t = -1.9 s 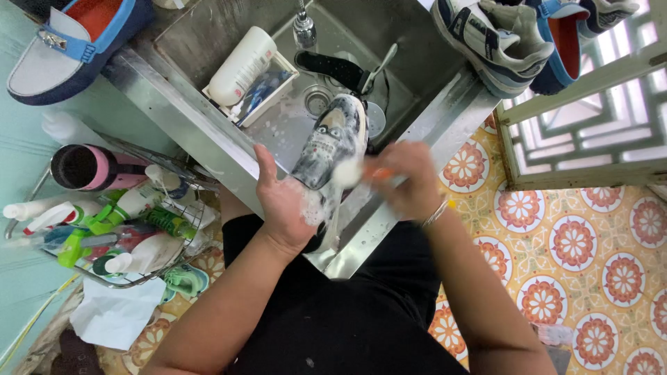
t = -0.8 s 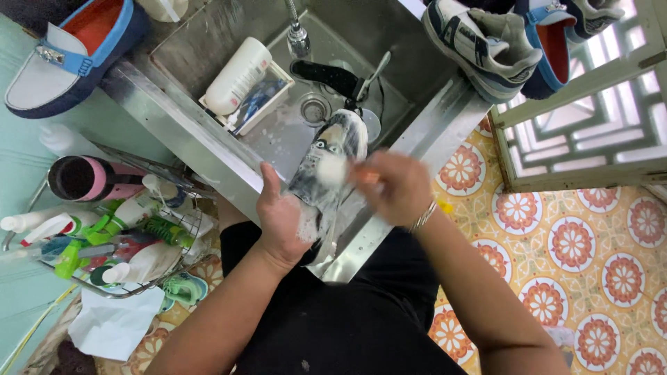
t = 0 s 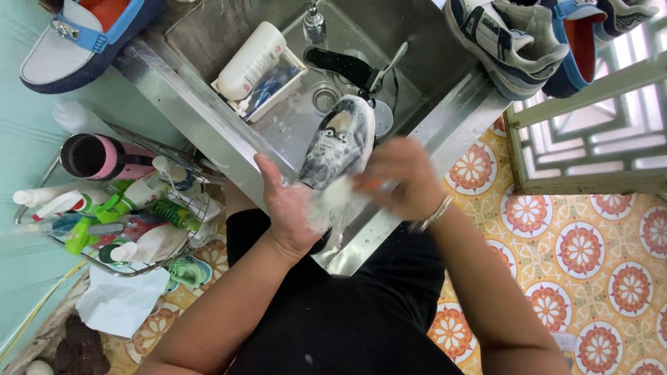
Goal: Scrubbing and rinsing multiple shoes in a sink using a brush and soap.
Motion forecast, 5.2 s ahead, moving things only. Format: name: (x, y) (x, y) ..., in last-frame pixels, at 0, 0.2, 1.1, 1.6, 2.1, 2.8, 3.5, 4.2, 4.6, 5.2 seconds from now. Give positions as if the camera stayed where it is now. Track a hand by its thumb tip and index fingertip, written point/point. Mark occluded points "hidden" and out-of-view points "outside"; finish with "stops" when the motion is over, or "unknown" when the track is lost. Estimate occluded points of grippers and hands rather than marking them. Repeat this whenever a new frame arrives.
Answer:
black sneaker with white sole: (336, 154) (333, 154) (318, 158) (318, 169) (333, 180) (330, 168) (326, 165) (338, 165) (335, 160) (317, 187)
orange-handled scrub brush: (356, 186) (350, 191) (365, 162) (324, 210) (362, 180) (342, 220) (373, 207) (418, 195) (372, 198) (375, 185)
left hand: (254, 157)/(346, 147) (251, 156)/(341, 146) (237, 140)/(300, 120) (244, 140)/(295, 125) (268, 142)/(340, 143) (270, 150)/(326, 141) (338, 211)/(339, 187) (363, 178)/(363, 161) (338, 153)/(352, 156) (329, 185)/(347, 170)
right hand: (350, 198)/(354, 190) (354, 188)/(356, 175) (355, 168)/(361, 159) (324, 212)/(327, 200) (354, 184)/(360, 179) (351, 216)/(353, 207) (363, 217)/(370, 210) (405, 195)/(414, 189) (380, 186)/(389, 187) (370, 187)/(378, 179)

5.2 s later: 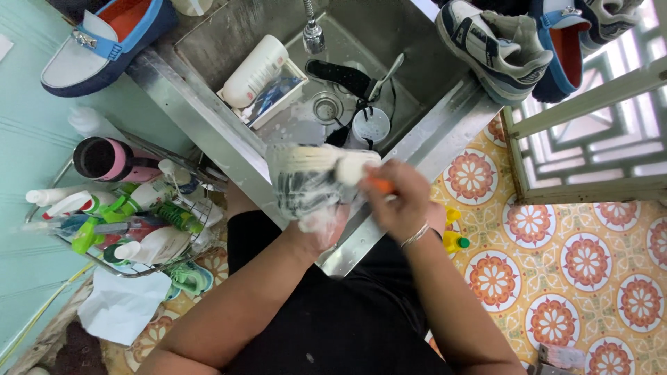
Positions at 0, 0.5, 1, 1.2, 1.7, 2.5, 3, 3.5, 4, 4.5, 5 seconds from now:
black sneaker with white sole: (315, 181) (314, 182) (309, 186) (302, 181) (301, 179) (311, 177) (316, 185) (323, 177) (331, 173) (343, 175) (321, 150)
orange-handled scrub brush: (370, 179) (329, 215) (378, 166) (364, 176) (372, 171) (331, 205) (377, 174) (319, 221) (388, 175) (353, 216) (441, 192)
left hand: (326, 179)/(344, 165) (319, 174)/(337, 162) (303, 176)/(318, 168) (318, 171)/(335, 160) (317, 178)/(337, 167) (313, 185)/(336, 175) (313, 197)/(337, 187) (330, 221)/(344, 204) (333, 164)/(346, 155) (328, 189)/(354, 180) (353, 200)/(351, 175)
right hand: (365, 181)/(372, 173) (327, 226)/(328, 212) (374, 165)/(379, 156) (352, 188)/(358, 177) (368, 170)/(374, 162) (347, 197)/(351, 186) (362, 187)/(365, 185) (339, 211)/(342, 213) (378, 173)/(385, 170) (344, 224)/(349, 217) (427, 187)/(436, 184)

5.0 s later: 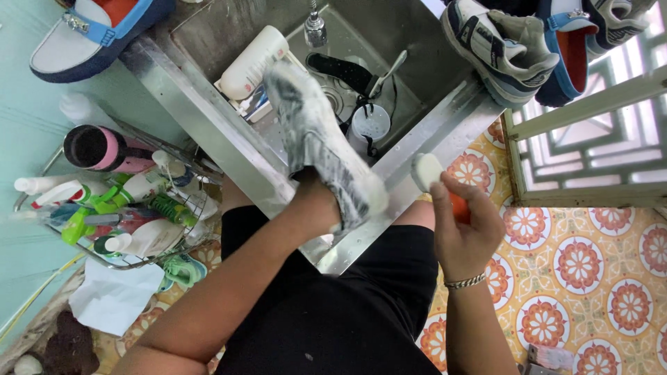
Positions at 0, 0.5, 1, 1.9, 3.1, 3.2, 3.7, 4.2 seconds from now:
black sneaker with white sole: (323, 146) (338, 182) (340, 182) (325, 211) (328, 125) (332, 127) (344, 117) (315, 149)
orange-handled scrub brush: (444, 192) (401, 187) (355, 216) (402, 173) (390, 100) stops
left hand: (355, 197)/(352, 172) (319, 219)/(319, 220) (340, 215)/(328, 206) (323, 239)/(337, 225) (334, 150)/(334, 149) (337, 143)/(338, 142) outside (294, 47)/(285, 40)
right hand: (432, 186)/(441, 183) (400, 189)/(403, 176) (357, 220)/(357, 202) (399, 173)/(406, 167) (351, 88)/(329, 101) (342, 99)/(335, 106) (360, 87)/(368, 87) (320, 114)/(341, 115)

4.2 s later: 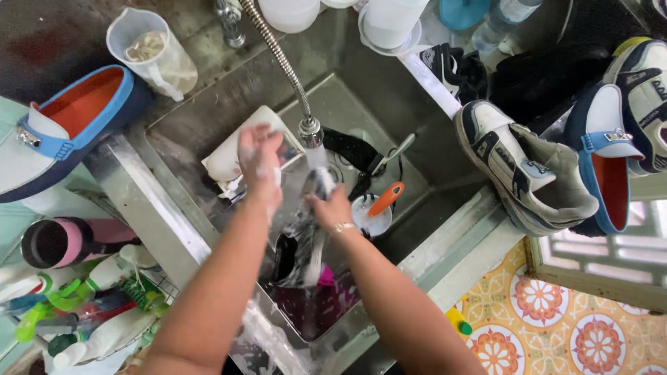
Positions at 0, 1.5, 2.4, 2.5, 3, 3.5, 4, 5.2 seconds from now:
black sneaker with white sole: (305, 229) (320, 239) stops
orange-handled scrub brush: (384, 201) hidden (453, 243) (423, 279) (410, 270) (383, 306) (410, 272) (385, 297)
black insole: (352, 150) (394, 209) (381, 287) (377, 296) (373, 301) stops
left hand: (279, 136)/(269, 127) (378, 207)/(365, 179) (371, 310)/(360, 269) (370, 323)/(356, 273) (365, 348)/(338, 278) (365, 354)/(339, 284) (364, 349)/(336, 275) outside/(346, 289)
right hand: (312, 192)/(336, 188) (384, 180)/(378, 175) (451, 266)/(455, 240) (419, 298)/(425, 279) (405, 297)/(416, 282) (382, 334)/(389, 316) (414, 288)/(425, 279) (367, 341)/(378, 321)

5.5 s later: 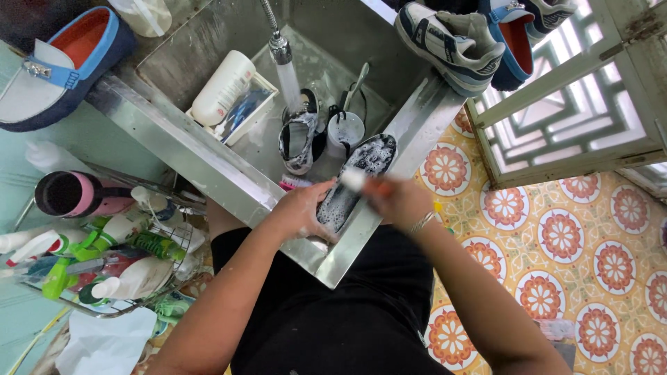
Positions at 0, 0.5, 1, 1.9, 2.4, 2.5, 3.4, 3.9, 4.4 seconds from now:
black sneaker with white sole: (299, 133) (299, 133) (299, 133) (299, 133) (299, 133) (299, 133) (299, 133) (310, 169) (307, 134)
orange-handled scrub brush: (370, 184) (376, 165) (394, 133) (380, 106) stops
black insole: (354, 182) (350, 186) (354, 189) (302, 112) (317, 88) (323, 92) (290, 97) (326, 93) (336, 95)
left hand: (335, 244)/(334, 179) (335, 245)/(334, 189) (356, 180)/(346, 182) (293, 117)/(282, 119) (303, 87)/(297, 102) (302, 85)/(293, 91) (285, 64)/(273, 43) (297, 150)/(286, 149) (296, 132)/(297, 140)
right hand: (365, 192)/(373, 182) (376, 178)/(384, 167) (390, 139)/(399, 122) (308, 98)/(302, 96) (310, 101)/(309, 89) (311, 102)/(311, 97) (298, 120)/(290, 98) (336, 73)/(334, 79) (350, 44)/(342, 60)

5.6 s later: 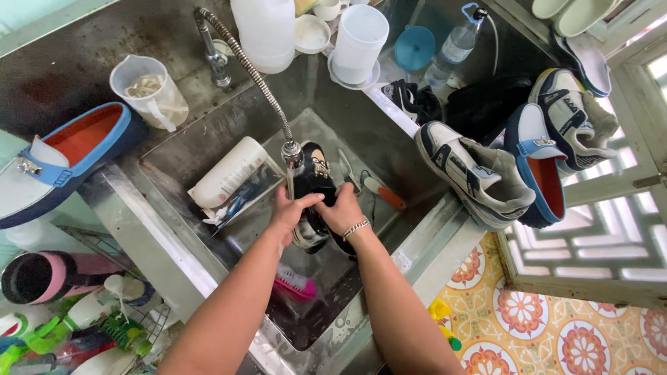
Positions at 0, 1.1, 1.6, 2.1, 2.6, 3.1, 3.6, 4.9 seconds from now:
black sneaker with white sole: (313, 193) (306, 185) (307, 184) (302, 190) (303, 191) (317, 168) (332, 161) (325, 203)
flexible chrome faucet with spray head: (292, 153) (292, 153) (292, 153) (292, 153) (292, 153) (306, 156) stops
left hand: (320, 196)/(301, 179) (314, 187)/(300, 175) (314, 193)/(296, 178) (292, 195)/(291, 187) (285, 191)/(292, 191) (296, 144)/(309, 140) (307, 145)/(308, 144) (303, 142)/(303, 138)
right hand: (315, 202)/(342, 192) (325, 203)/(330, 201) (312, 202)/(314, 202) (330, 182)/(329, 178) (310, 179)/(302, 186) (316, 189)/(331, 163) (330, 176)/(353, 157) (317, 222)/(358, 184)

